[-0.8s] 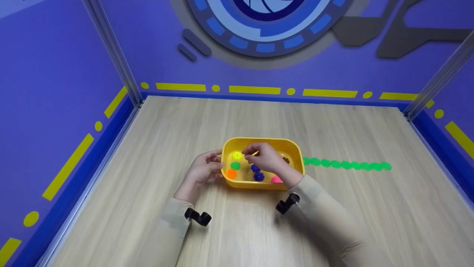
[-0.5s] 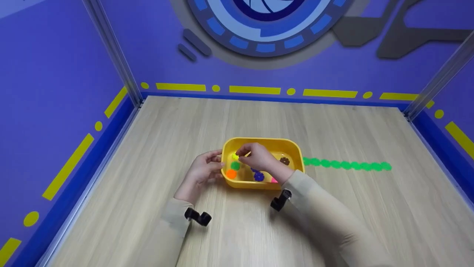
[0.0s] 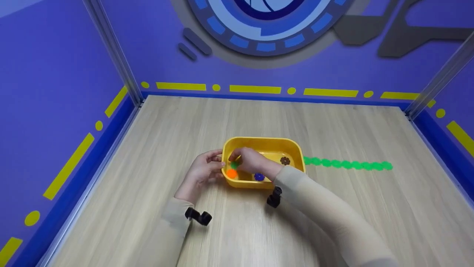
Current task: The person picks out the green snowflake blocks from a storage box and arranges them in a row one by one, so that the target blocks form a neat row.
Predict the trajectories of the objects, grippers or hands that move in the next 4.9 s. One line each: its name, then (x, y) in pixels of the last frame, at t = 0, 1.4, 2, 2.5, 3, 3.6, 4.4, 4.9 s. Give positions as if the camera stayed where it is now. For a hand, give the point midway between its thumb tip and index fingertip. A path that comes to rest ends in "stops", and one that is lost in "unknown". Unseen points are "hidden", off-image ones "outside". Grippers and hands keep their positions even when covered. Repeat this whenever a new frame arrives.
green snowflake block: (235, 165) (254, 163) (266, 160) (278, 157) (288, 153) (311, 145) (345, 138) (368, 144)
right hand: (236, 167) (256, 165) (269, 161) (281, 158) (291, 154) (316, 144) (349, 138) (371, 144)

